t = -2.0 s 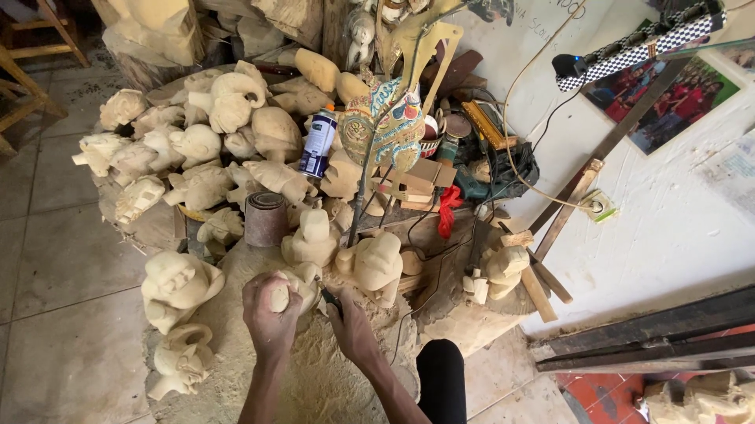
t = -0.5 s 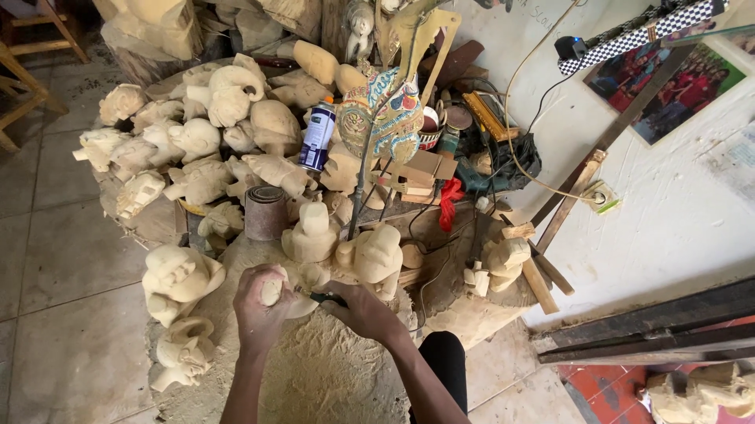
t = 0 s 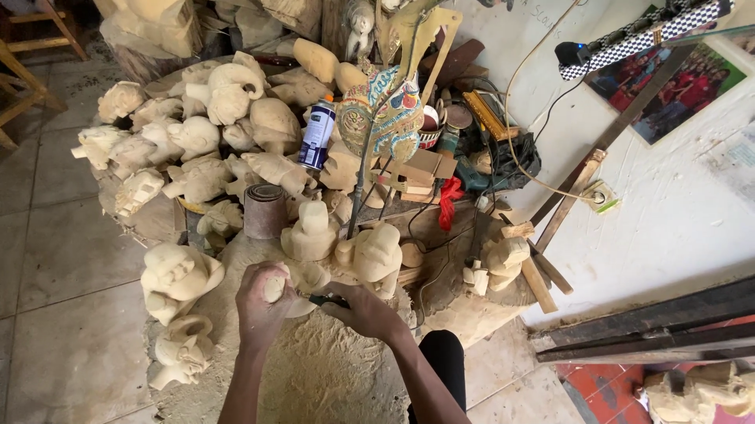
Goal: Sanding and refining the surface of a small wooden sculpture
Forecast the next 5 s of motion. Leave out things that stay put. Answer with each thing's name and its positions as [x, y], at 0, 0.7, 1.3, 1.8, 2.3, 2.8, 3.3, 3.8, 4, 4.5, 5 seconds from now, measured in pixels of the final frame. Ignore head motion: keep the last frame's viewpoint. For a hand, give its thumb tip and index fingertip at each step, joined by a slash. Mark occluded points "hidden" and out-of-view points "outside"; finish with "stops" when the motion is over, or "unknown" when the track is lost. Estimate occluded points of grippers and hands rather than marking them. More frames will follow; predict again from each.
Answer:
pale carved wooden puppet head: [289, 289] [285, 286] [289, 287] [289, 283] [298, 281] [303, 282] [304, 283] [305, 286] [306, 286] [302, 285] [293, 288]
dark corded rotary sanding tool: [334, 302] [328, 305] [334, 295] [332, 297] [335, 295] [331, 305] [345, 283] [349, 282] [349, 282] [353, 285] [344, 293]
left hand: [287, 284]/[284, 274] [290, 283]/[287, 274] [291, 279]/[288, 272] [291, 279]/[287, 271] [302, 275]/[299, 265] [297, 268]/[306, 256] [301, 269]/[310, 257] [301, 273]/[310, 261] [300, 274]/[309, 262] [308, 280]/[309, 249] [309, 307]/[297, 263]
right hand: [320, 307]/[314, 298] [320, 308]/[314, 302] [327, 301]/[324, 291] [320, 306]/[320, 297] [328, 305]/[326, 296] [321, 312]/[319, 300] [332, 290]/[329, 283] [336, 289]/[335, 284] [337, 290]/[337, 284] [344, 290]/[344, 285] [340, 299]/[336, 282]

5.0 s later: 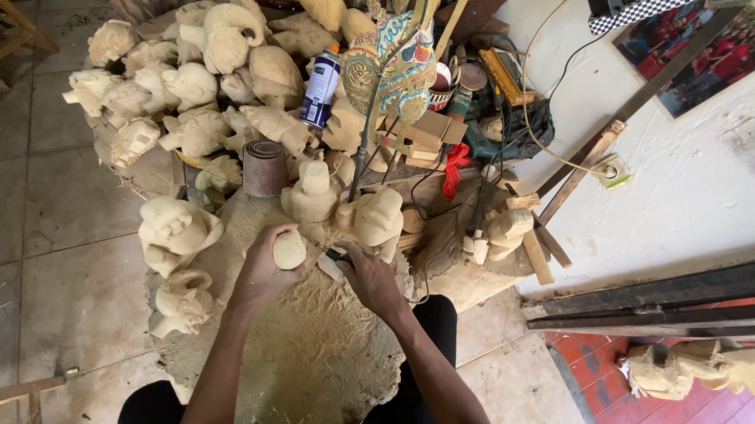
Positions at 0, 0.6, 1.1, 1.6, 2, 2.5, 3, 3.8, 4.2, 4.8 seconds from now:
left hand: [306, 269]/[295, 225] [312, 268]/[300, 236] [314, 267]/[300, 237] [312, 268]/[298, 237] [312, 269]/[298, 238] [310, 270]/[299, 236] [306, 270]/[292, 237] [302, 256]/[285, 225] [298, 235]/[272, 216] [312, 223]/[294, 208]
right hand: [337, 263]/[334, 246] [339, 264]/[336, 256] [337, 260]/[335, 253] [339, 262]/[336, 253] [338, 261]/[334, 254] [339, 263]/[337, 252] [341, 262]/[342, 253] [332, 258]/[337, 254] [328, 268]/[329, 262] [334, 257]/[335, 244]

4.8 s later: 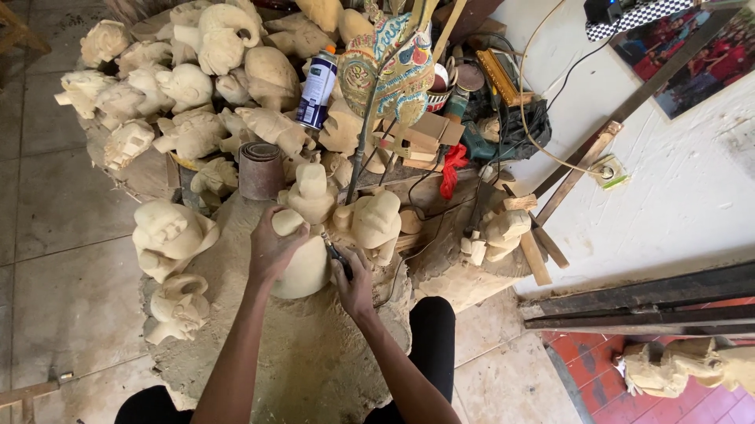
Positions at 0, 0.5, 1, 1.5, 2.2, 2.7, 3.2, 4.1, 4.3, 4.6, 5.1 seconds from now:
dark corded rotary sanding tool: [339, 258] [332, 262] [330, 264] [332, 258] [329, 265] [320, 275] [327, 267] [331, 257] [330, 260] [333, 259] [329, 264]
left hand: [310, 226]/[292, 211] [302, 213]/[283, 202] [301, 211]/[283, 200] [301, 212]/[284, 201] [300, 209]/[285, 200] [300, 208]/[284, 199] [301, 213]/[282, 203] [288, 207]/[268, 199] [294, 204]/[271, 199] [298, 206]/[273, 202] [282, 209]/[264, 205]
right hand: [333, 260]/[334, 247] [327, 265]/[328, 250] [325, 269]/[327, 252] [330, 262]/[332, 246] [324, 267]/[325, 252] [316, 279]/[316, 265] [325, 271]/[324, 255] [327, 262]/[327, 244] [326, 263]/[327, 246] [329, 263]/[329, 246] [324, 269]/[326, 253]

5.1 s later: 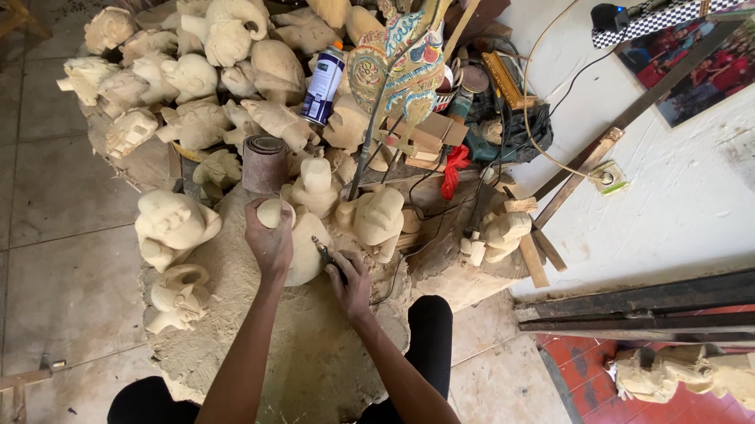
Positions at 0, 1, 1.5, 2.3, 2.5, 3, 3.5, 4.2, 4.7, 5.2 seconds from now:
dark corded rotary sanding tool: [332, 259] [336, 255] [321, 262] [313, 257] [314, 257] [330, 242] [324, 253] [320, 258] [329, 258] [317, 263]
right hand: [327, 264]/[329, 248] [332, 258]/[332, 245] [321, 267]/[318, 252] [314, 263]/[308, 252] [315, 264]/[312, 256] [327, 247]/[321, 234] [321, 259]/[318, 246] [319, 262]/[313, 247] [327, 264]/[323, 250] [315, 267]/[311, 256]

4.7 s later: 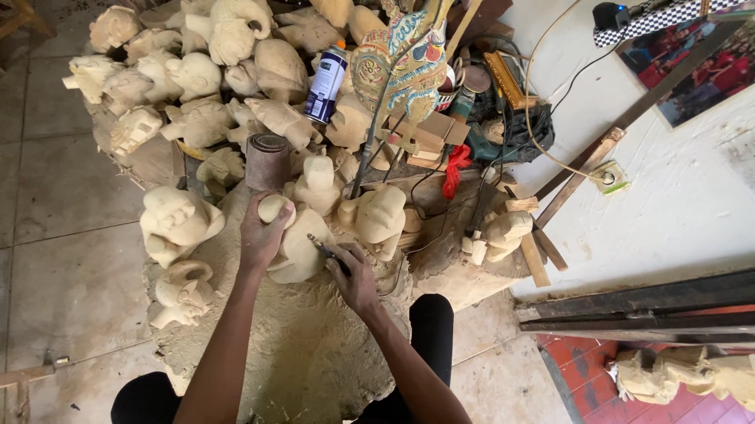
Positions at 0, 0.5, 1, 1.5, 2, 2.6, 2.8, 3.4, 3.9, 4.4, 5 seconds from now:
dark corded rotary sanding tool: [332, 256] [319, 260] [321, 256] [333, 253] [326, 262] [334, 258] [337, 255] [330, 257] [332, 259] [335, 263] [349, 257]
left hand: [294, 205]/[278, 194] [295, 205]/[278, 194] [295, 206]/[279, 194] [292, 206]/[278, 196] [292, 205]/[277, 195] [290, 205]/[275, 193] [286, 200]/[272, 193] [280, 196]/[268, 189] stops
right hand: [329, 261]/[326, 247] [318, 264]/[314, 253] [317, 259]/[313, 247] [328, 255]/[327, 241] [323, 266]/[319, 253] [330, 260]/[328, 251] [334, 255]/[331, 249] [325, 263]/[321, 256] [327, 263]/[320, 255] [333, 271]/[326, 261] [346, 259]/[340, 247]

